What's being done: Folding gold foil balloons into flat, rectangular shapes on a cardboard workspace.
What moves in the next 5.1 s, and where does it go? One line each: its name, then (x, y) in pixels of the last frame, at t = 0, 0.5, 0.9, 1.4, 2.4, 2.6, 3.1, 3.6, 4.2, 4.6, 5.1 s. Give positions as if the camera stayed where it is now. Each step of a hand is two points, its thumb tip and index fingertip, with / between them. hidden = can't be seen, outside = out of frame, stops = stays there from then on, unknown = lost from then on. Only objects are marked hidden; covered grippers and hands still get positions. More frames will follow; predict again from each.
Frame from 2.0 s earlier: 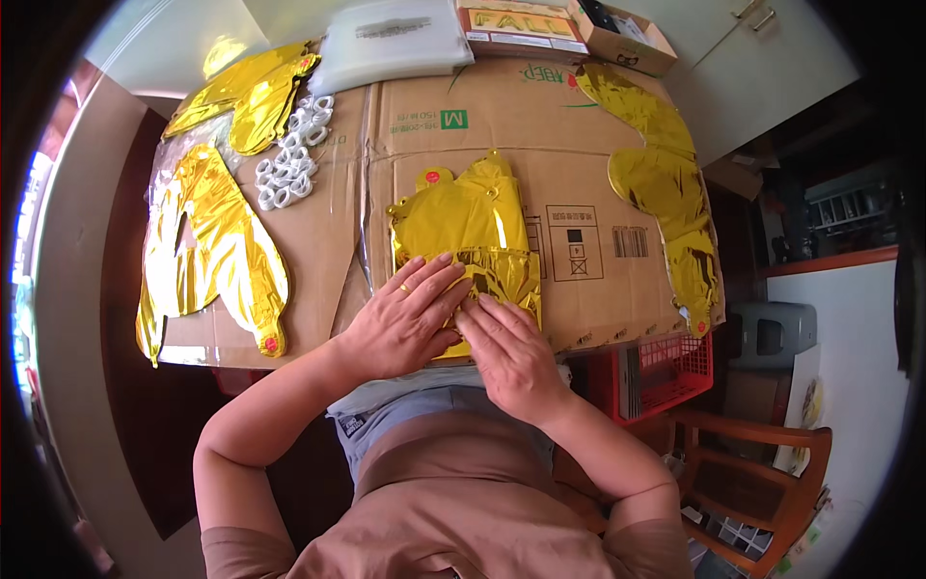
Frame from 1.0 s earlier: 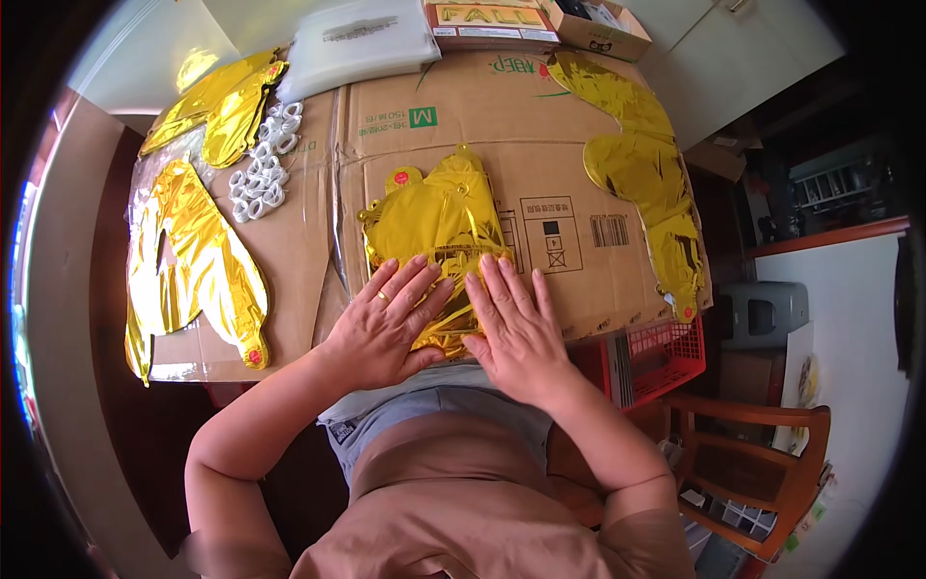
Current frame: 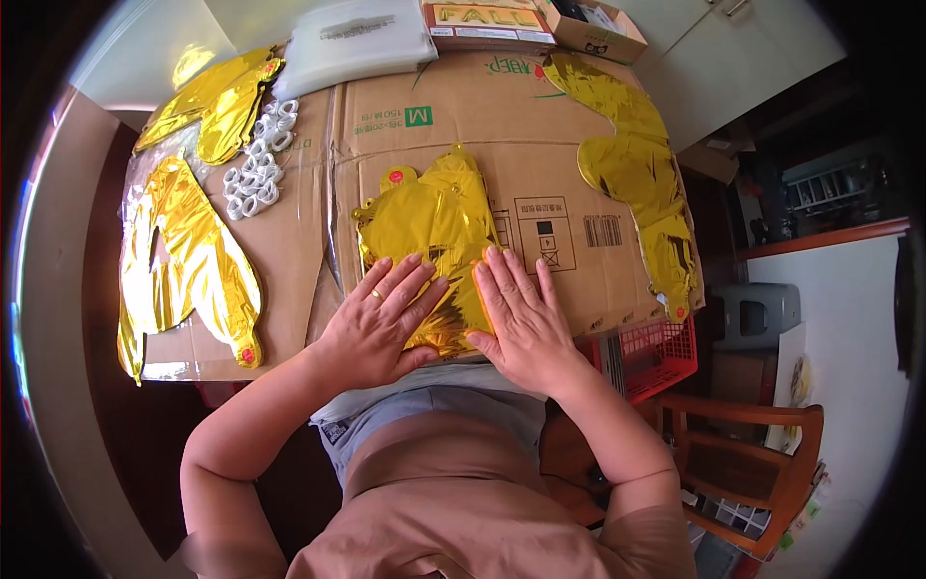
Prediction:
gold foil balloon stack: (435, 249) (435, 251) (436, 251) (434, 254) (435, 259) (441, 259) (432, 259) (435, 270) (442, 302) stops
left hand: (438, 356)/(442, 282) (439, 354)/(443, 282) (438, 355)/(441, 281) (438, 353)/(440, 279) (447, 349)/(440, 273) (447, 350)/(444, 281) (412, 374)/(406, 289) (391, 371)/(406, 316) (384, 360)/(394, 344) (384, 356)/(392, 344) (386, 335)/(387, 323)
right hand: (471, 336)/(483, 266) (495, 318)/(509, 251) (453, 388)/(453, 328) (489, 362)/(505, 294) (498, 320)/(500, 256) (499, 319)/(503, 256) (499, 316)/(498, 254) (499, 310)/(492, 265) (519, 379)/(512, 308) (520, 320)/(512, 299) (520, 317)/(512, 305)

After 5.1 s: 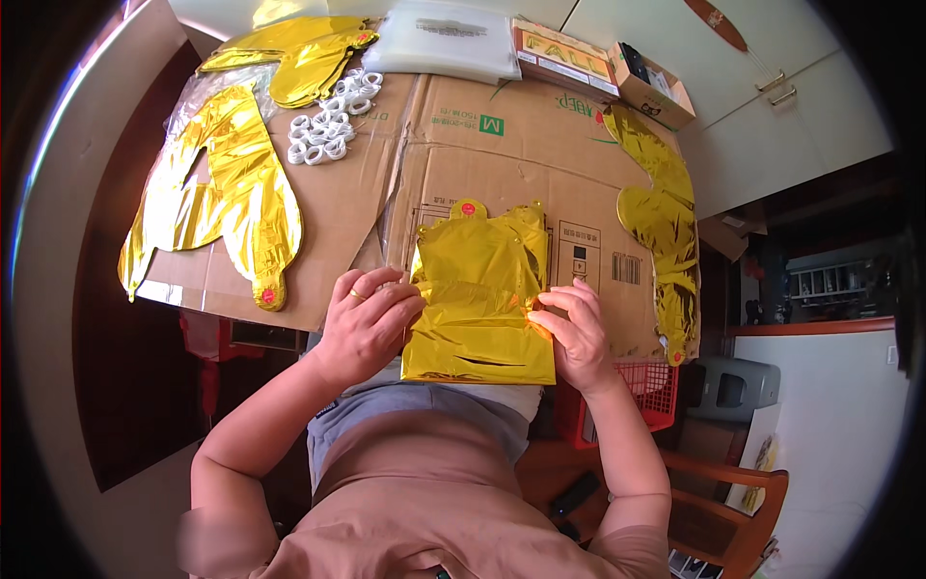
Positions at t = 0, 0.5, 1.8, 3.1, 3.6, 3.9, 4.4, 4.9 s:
gold foil balloon stack: (479, 295) (483, 296) (500, 255) (491, 258) (493, 257) stops
left hand: (413, 314)/(422, 301) (416, 316)/(425, 303) (415, 279)/(417, 221) (421, 286)/(413, 219) (421, 290)/(427, 234) stops
right hand: (539, 327)/(536, 313) (547, 320)/(547, 310) (547, 298)/(565, 306) (547, 298)/(561, 311) (549, 300)/(562, 311) (544, 316)/(563, 319) stops

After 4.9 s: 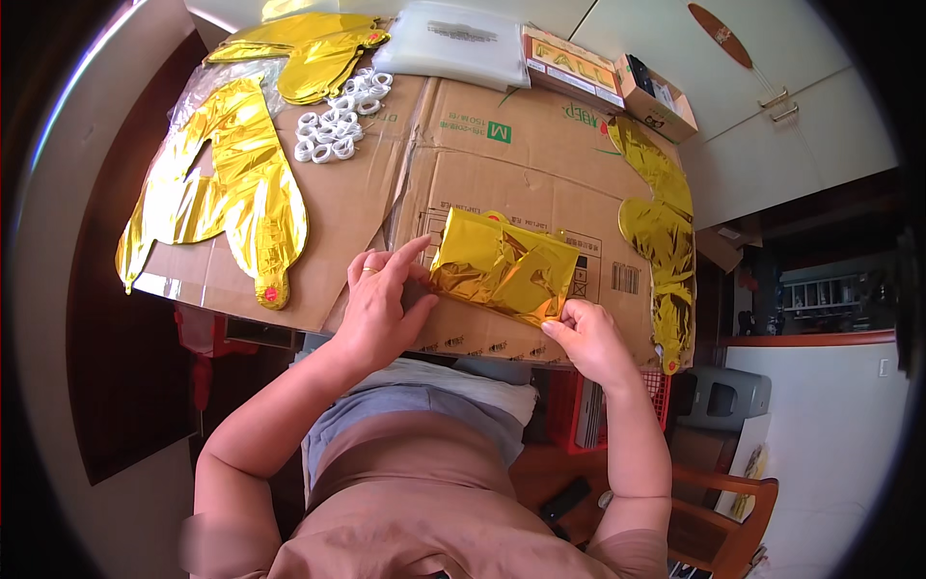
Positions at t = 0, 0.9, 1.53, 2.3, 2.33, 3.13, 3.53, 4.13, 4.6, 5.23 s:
left hand: (425, 300)/(429, 240) (420, 293)/(431, 245) (420, 297)/(429, 242) (425, 304)/(431, 250) (424, 303)/(431, 250) (435, 289)/(437, 248) (429, 297)/(429, 251) (444, 295)/(455, 257) (486, 315)/(515, 284) (480, 299)/(496, 260)
right hand: (546, 324)/(558, 324) (546, 318)/(564, 326) (550, 315)/(555, 319) (549, 317)/(558, 324) (549, 318)/(558, 324) (547, 317)/(557, 323) (546, 318)/(555, 323) (544, 319)/(557, 324) (548, 320)/(558, 325) (501, 299)/(528, 245)

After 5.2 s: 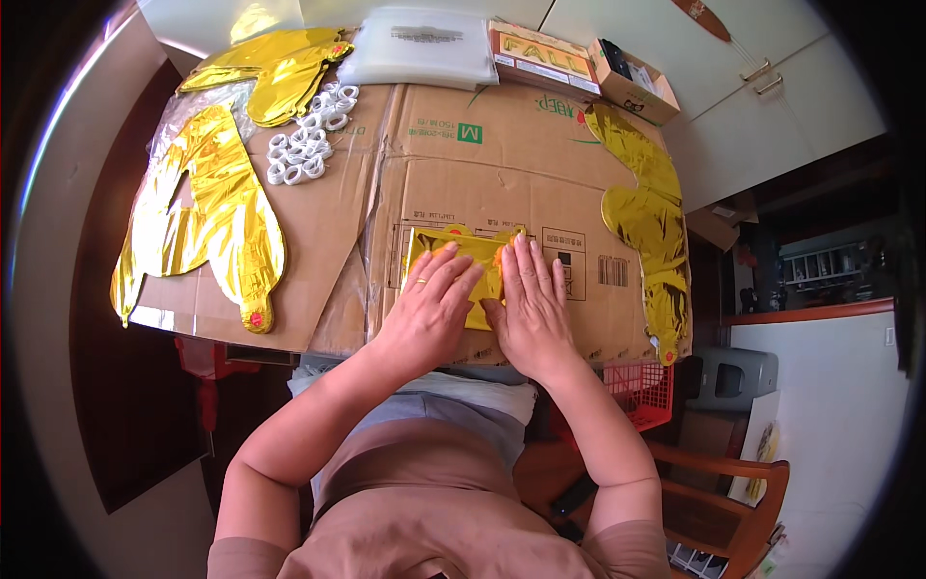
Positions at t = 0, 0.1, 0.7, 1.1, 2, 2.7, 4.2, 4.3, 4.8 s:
gold foil balloon stack: (475, 279) (475, 280) (475, 279) (476, 279) (472, 279) (472, 278) (467, 320) (468, 326) (462, 329)
left hand: (464, 306)/(477, 265) (461, 304)/(468, 258) (487, 309)/(471, 242) (468, 299)/(460, 236) (465, 295)/(456, 233) (458, 294)/(453, 231) (453, 345)/(453, 274) (451, 355)/(454, 278) (403, 367)/(420, 317)
right hand: (487, 303)/(509, 246) (486, 303)/(514, 245) (489, 307)/(520, 245) (488, 305)/(520, 246) (551, 298)/(551, 297) (546, 324)/(551, 310) (491, 365)/(482, 327) (494, 370)/(484, 333) (500, 365)/(486, 329)

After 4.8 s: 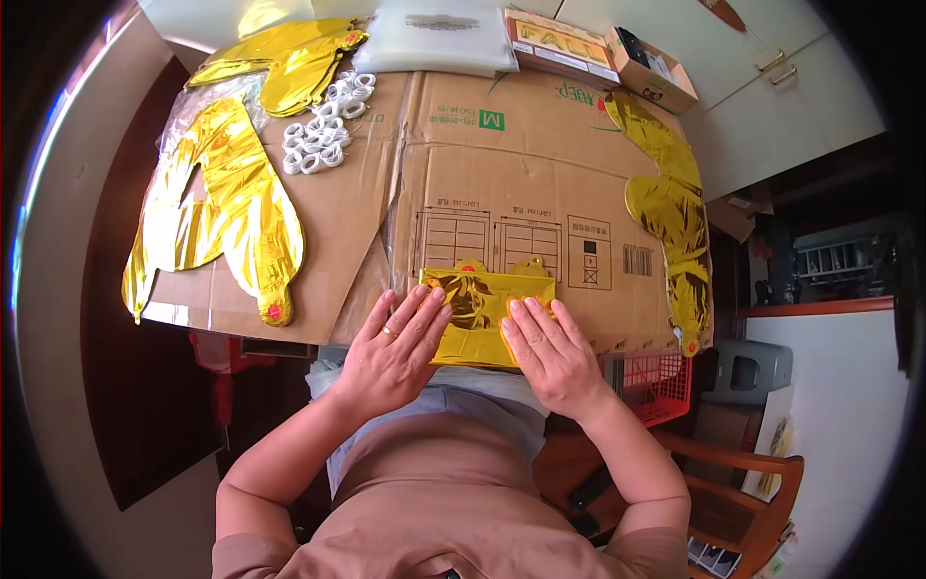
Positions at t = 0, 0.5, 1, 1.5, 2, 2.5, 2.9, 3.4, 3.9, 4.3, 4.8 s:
gold foil balloon stack: (486, 318) (485, 313) (487, 309) (489, 310) (487, 312) (480, 365) (491, 369) (498, 383) (495, 411) (490, 424) (483, 434)
left hand: (426, 358)/(443, 307) (472, 372)/(471, 307) (490, 339)/(499, 281) (468, 341)/(448, 272) (436, 384)/(431, 341) (456, 380)/(470, 362) (452, 394)/(466, 380) (442, 408)/(463, 389) (439, 422)/(467, 407) (435, 431)/(462, 416) (432, 442)/(466, 424)
right hand: (525, 355)/(511, 319) (516, 361)/(506, 314) (501, 317)/(508, 271) (498, 318)/(522, 255) (497, 319)/(521, 253) (500, 362)/(508, 299) (520, 371)/(515, 329) (541, 387)/(536, 308) (529, 381)/(513, 358) (521, 395)/(514, 375) (497, 434)/(488, 423)

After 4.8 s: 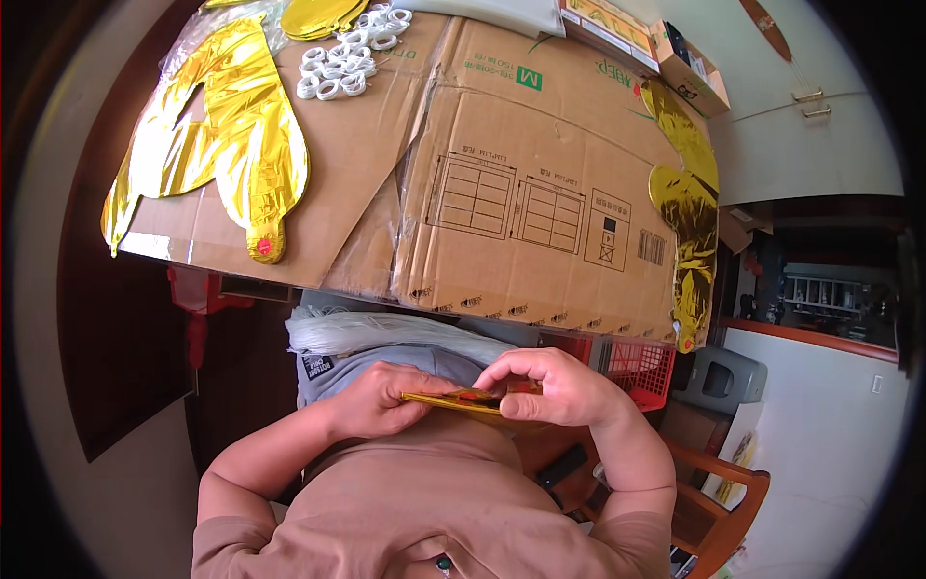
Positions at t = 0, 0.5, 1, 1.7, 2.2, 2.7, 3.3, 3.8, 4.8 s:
gold foil balloon stack: (476, 404) (483, 413) (478, 402) (485, 348) (486, 329) (486, 335) (483, 335) (479, 333) (480, 327)
left hand: (418, 406)/(458, 390) (419, 414)/(460, 398) (419, 404)/(446, 394) (434, 351)/(451, 344) (446, 349)/(464, 323) (446, 355)/(465, 341) (444, 359)/(463, 343) (440, 353)/(462, 340) (443, 348)/(461, 326)
right hand: (495, 406)/(483, 392) (514, 352)/(502, 380) (547, 398)/(519, 382) (541, 356)/(536, 330) (551, 334)/(555, 322) (574, 378)/(571, 334) (546, 357)/(549, 346) (524, 334)/(537, 325) (545, 370)/(550, 346)

